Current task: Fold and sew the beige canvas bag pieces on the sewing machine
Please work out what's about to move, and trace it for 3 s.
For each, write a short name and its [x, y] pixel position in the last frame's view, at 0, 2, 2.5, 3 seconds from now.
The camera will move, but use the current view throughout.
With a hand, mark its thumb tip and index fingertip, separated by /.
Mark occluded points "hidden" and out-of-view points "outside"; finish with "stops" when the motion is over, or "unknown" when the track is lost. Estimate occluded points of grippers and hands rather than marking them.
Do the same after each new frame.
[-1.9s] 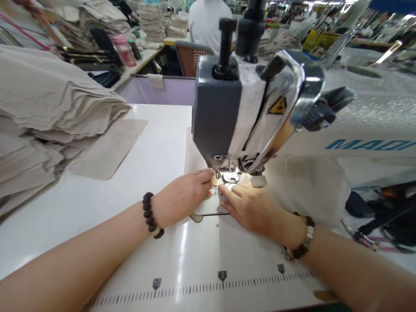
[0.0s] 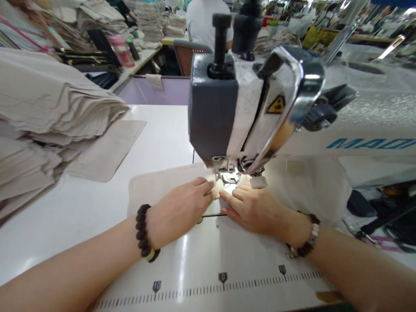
folded beige canvas pouch: [169, 188] [164, 126] stops
left hand: [210, 200]/[217, 200] [198, 211]/[205, 208] [179, 264]/[200, 246] [181, 262]/[202, 242]

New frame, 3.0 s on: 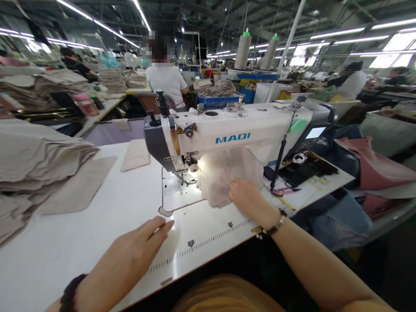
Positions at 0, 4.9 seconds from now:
beige canvas bag piece: [231, 176] [167, 230]
left hand: [156, 239]/[171, 225] [134, 268]/[144, 249]

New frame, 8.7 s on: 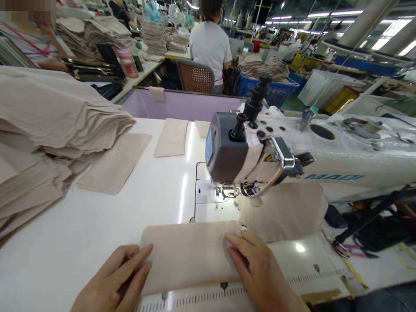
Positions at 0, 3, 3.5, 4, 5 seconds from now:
beige canvas bag piece: [190, 254] [178, 244] [178, 244] [179, 245] [201, 197]

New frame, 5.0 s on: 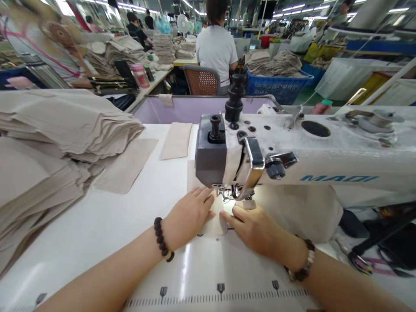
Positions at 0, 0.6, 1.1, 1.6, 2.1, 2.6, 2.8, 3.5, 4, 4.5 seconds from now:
beige canvas bag piece: [207, 198] [208, 192] [208, 189] [208, 187] [205, 191] [206, 190] [204, 185] [199, 173] [194, 168] [194, 170]
left hand: [215, 210]/[215, 203] [214, 202]/[214, 198] [213, 201]/[213, 200] [214, 201]/[213, 202] [222, 221]/[217, 220] [217, 215]/[218, 216] [216, 209]/[215, 212] [213, 199]/[217, 199] [216, 202]/[211, 205] [215, 205]/[211, 205]
right hand: [234, 220]/[224, 218] [237, 218]/[222, 212] [235, 219]/[222, 212] [235, 218]/[222, 211] [234, 230]/[225, 226] [232, 221]/[222, 216] [234, 218]/[221, 208] [235, 217]/[221, 206] [248, 185]/[251, 202] [249, 184]/[247, 202]

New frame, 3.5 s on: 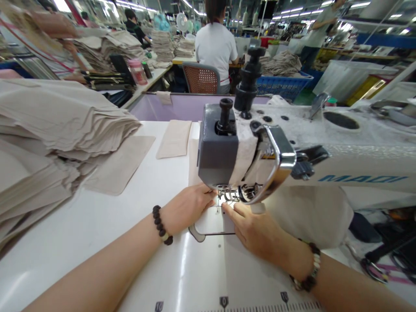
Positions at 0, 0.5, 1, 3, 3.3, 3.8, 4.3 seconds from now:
beige canvas bag piece: [198, 173] [193, 168] [192, 171] [177, 190] [176, 186] [175, 185] [168, 251]
left hand: [215, 201]/[218, 201] [217, 204]/[212, 207] [217, 207]/[213, 207] [213, 209]/[220, 209] [212, 204]/[219, 203] [201, 199]/[210, 189] [170, 291]/[206, 265]
right hand: [239, 220]/[223, 208] [254, 185]/[257, 205] [254, 185]/[252, 205] [227, 221]/[224, 206] [227, 221]/[225, 208] [232, 216]/[232, 221] [239, 228]/[228, 230]

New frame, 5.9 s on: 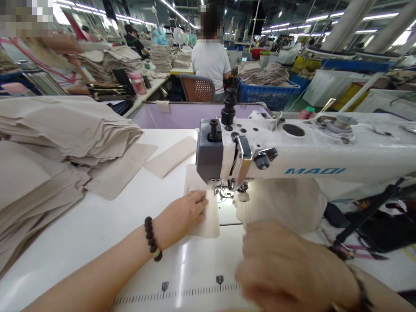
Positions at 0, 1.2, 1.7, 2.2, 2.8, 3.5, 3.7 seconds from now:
beige canvas bag piece: [202, 199] [203, 190] [204, 194] [201, 184] [195, 174] [174, 203] [174, 203]
left hand: [204, 214]/[207, 208] [208, 204]/[208, 205] [211, 219]/[208, 231] unknown

